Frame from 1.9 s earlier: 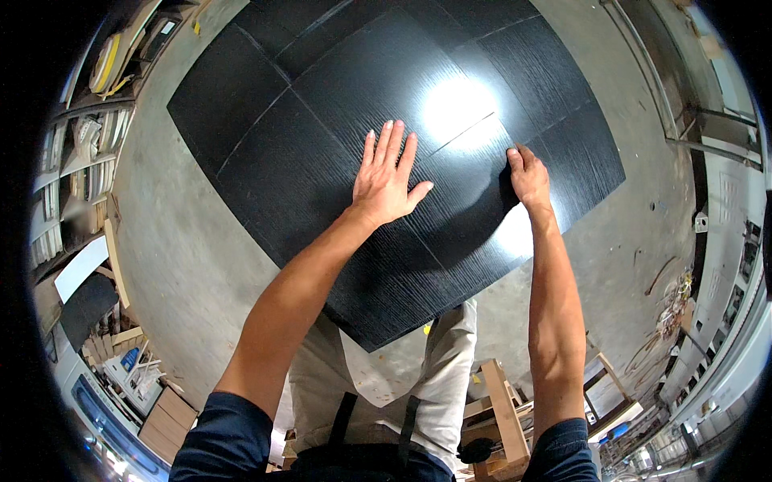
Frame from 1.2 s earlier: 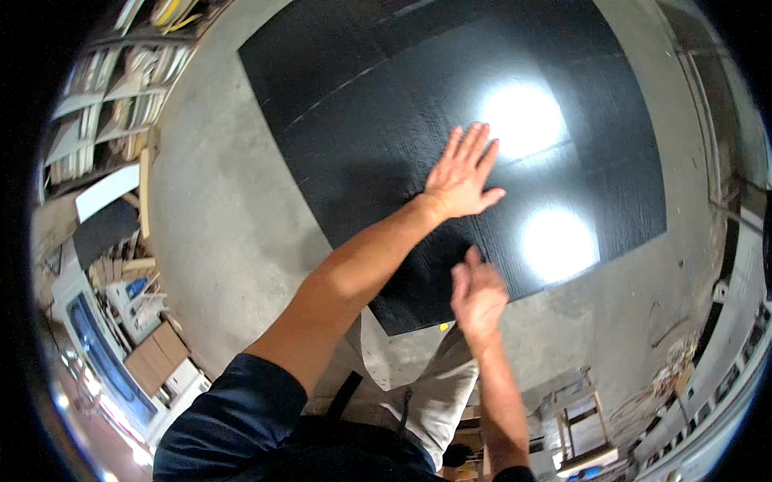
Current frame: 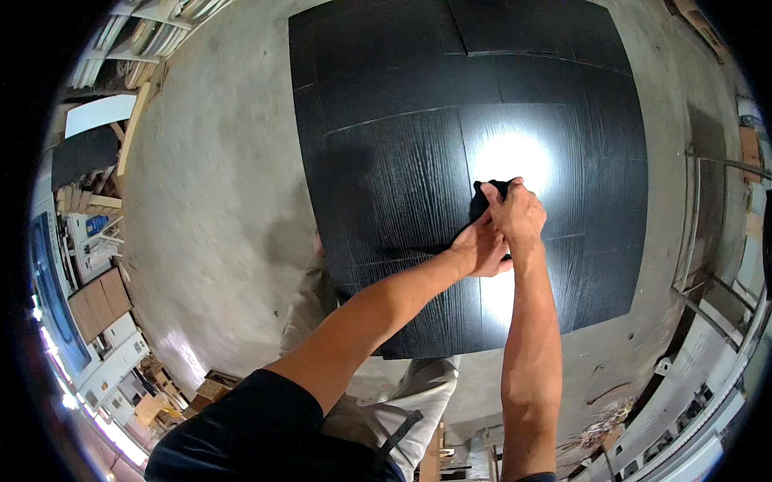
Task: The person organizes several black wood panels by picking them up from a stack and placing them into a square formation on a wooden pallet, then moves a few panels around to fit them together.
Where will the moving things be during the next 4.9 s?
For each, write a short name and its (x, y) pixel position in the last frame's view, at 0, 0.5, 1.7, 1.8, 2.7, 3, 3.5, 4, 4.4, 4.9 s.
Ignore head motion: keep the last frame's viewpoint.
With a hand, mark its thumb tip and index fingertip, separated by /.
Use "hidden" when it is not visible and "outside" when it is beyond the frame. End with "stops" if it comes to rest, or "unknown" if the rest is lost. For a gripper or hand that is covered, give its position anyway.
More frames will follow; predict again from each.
left hand: (511, 263)/(514, 229) (514, 262)/(517, 230) (303, 326)/(301, 306) (303, 328)/(301, 308) (179, 181)/(182, 190) (175, 53)/(169, 56) outside outside outside outside
right hand: (487, 186)/(516, 193) (483, 185)/(517, 195) (393, 143)/(443, 115) (394, 146)/(444, 119) (381, 171)/(430, 147) (344, 115)/(380, 125) (293, 67)/(275, 79) outside outside (642, 23)/(627, 15)

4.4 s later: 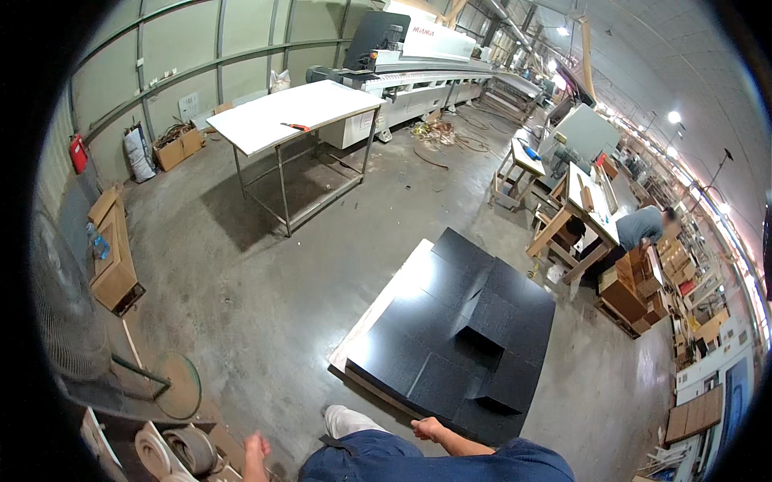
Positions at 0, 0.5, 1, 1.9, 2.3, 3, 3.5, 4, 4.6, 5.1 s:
small square black wood panel: hidden hidden hidden (342, 91) (342, 91) (356, 90) (368, 99) (404, 147) (436, 192) (462, 232)
left hand: (257, 431)/(261, 436) (232, 342)/(234, 348) (244, 265)/(241, 269) (338, 130)/(338, 134) (340, 100)/(339, 99) (347, 91)/(350, 94) (352, 105)/(353, 108) (394, 136)/(396, 140) (427, 181)/(425, 182) (448, 220)/(448, 223)
right hand: (409, 422)/(413, 432) (332, 337)/(337, 349) (338, 301)/(336, 310) (383, 256)/(377, 257) (374, 252)/(370, 253) (345, 209)/(339, 213) (354, 210)/(349, 213) (355, 223)/(352, 227) (307, 231)/(305, 228) (335, 205)/(327, 207)

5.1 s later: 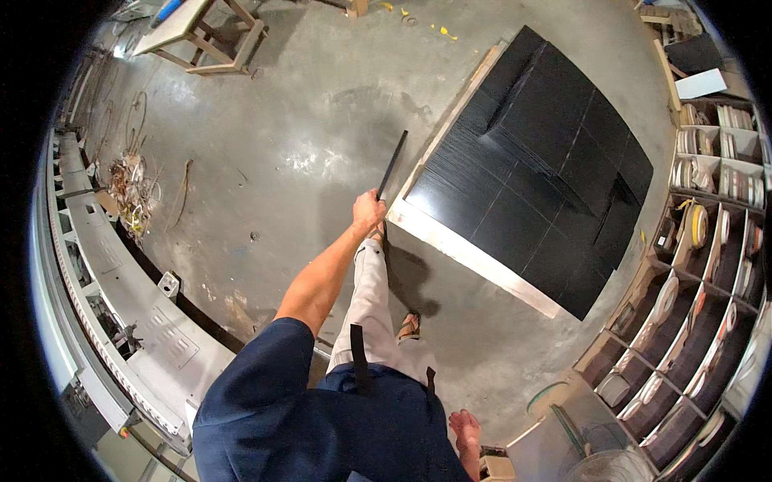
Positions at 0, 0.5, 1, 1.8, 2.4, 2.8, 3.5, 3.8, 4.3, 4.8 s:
small square black wood panel: (392, 165) (418, 183) (414, 184) (413, 181) (352, 195) (311, 245) (400, 172) (468, 209) (507, 295) (552, 339)
left hand: (379, 202)/(378, 196) (402, 210)/(400, 196) (403, 216)/(400, 197) (397, 210)/(400, 197) (336, 217)/(336, 216) (294, 254)/(296, 252) (362, 191)/(360, 184) (423, 196)/(432, 190) (485, 278)/(483, 277) (522, 331)/(514, 320)
right hand: (465, 412)/(459, 413) (437, 427)/(429, 427) (428, 419)/(421, 420) (417, 414)/(409, 416) (410, 373)/(413, 374) (415, 333)/(420, 331) (433, 316)/(429, 319) (484, 295)/(469, 287) (504, 349)/(501, 347) (558, 380)/(558, 375)

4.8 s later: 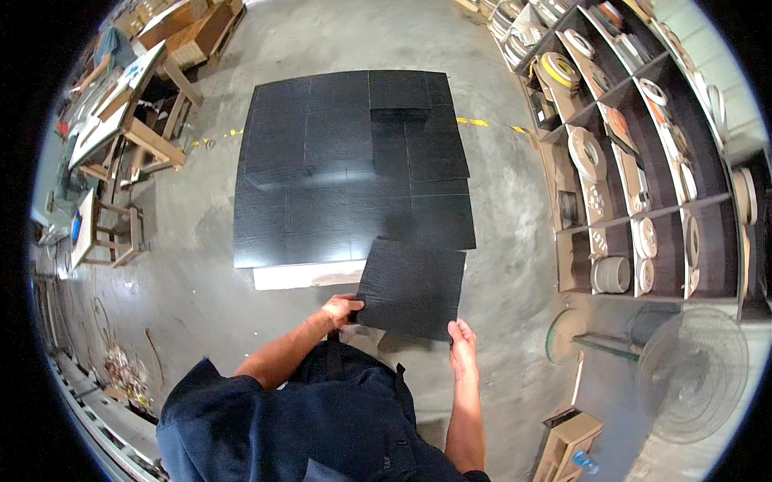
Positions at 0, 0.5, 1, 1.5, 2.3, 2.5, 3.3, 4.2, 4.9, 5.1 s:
small square black wood panel: (411, 289) (447, 220) (443, 178) (432, 175) (411, 162) (402, 153) (394, 154) (398, 148) stops
left hand: (364, 303)/(362, 299) (411, 255)/(413, 256) (436, 199)/(433, 200) (440, 199)/(441, 208) (416, 188)/(418, 195) (405, 180)/(403, 190) (392, 179)/(383, 188) (359, 215)/(349, 231) (363, 220)/(353, 234) unknown
right hand: (451, 323)/(447, 319) (487, 240)/(483, 236) (482, 192)/(481, 194) (444, 148)/(440, 132) (423, 138)/(417, 130) (428, 143)/(427, 125) (422, 136)/(420, 138) (421, 101)/(417, 90) stops

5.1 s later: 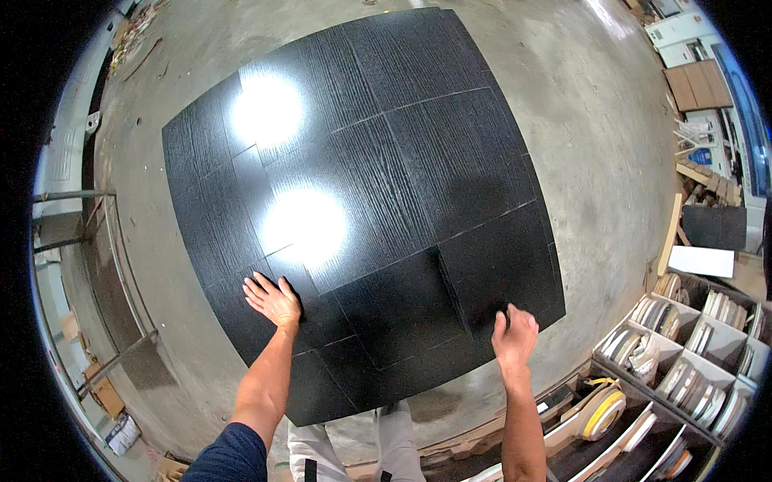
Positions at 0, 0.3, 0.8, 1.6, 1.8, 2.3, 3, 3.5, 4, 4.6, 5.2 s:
right hand: (501, 317)/(514, 306) (478, 230)/(491, 208) (445, 112)/(457, 91) (363, 183)/(362, 155) (364, 184)/(362, 157) (403, 426)/(405, 409) (403, 280)/(430, 270) (407, 286)/(432, 276) (410, 286)/(437, 276) (409, 286)/(434, 275) (405, 292)/(430, 281)

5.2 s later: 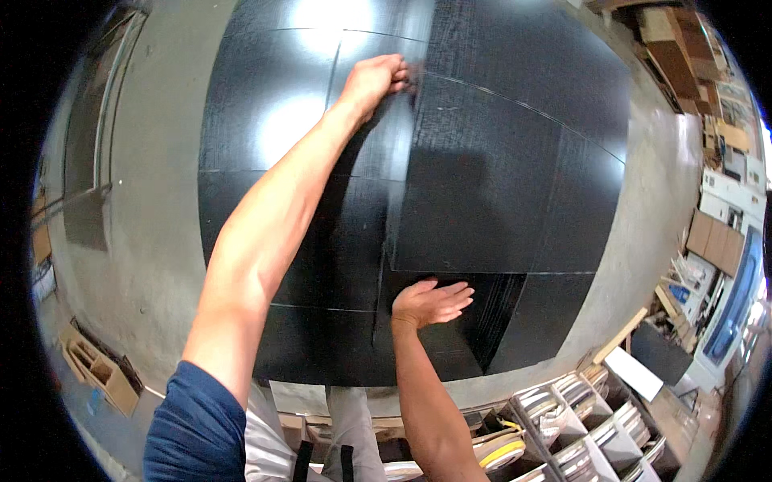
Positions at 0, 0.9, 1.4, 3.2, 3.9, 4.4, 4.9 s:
left hand: (386, 52)/(395, 61) (372, 41)/(401, 50) (366, 36)/(394, 60) (385, 343)/(380, 318) (251, 393)/(248, 381) (222, 393)/(216, 379) (191, 385)/(191, 381)
right hand: (435, 284)/(467, 288) (428, 281)/(462, 284) (444, 281)/(475, 285) (447, 269)/(478, 277) (365, 435)/(358, 430) (330, 460)/(322, 447) (305, 454)/(303, 444)

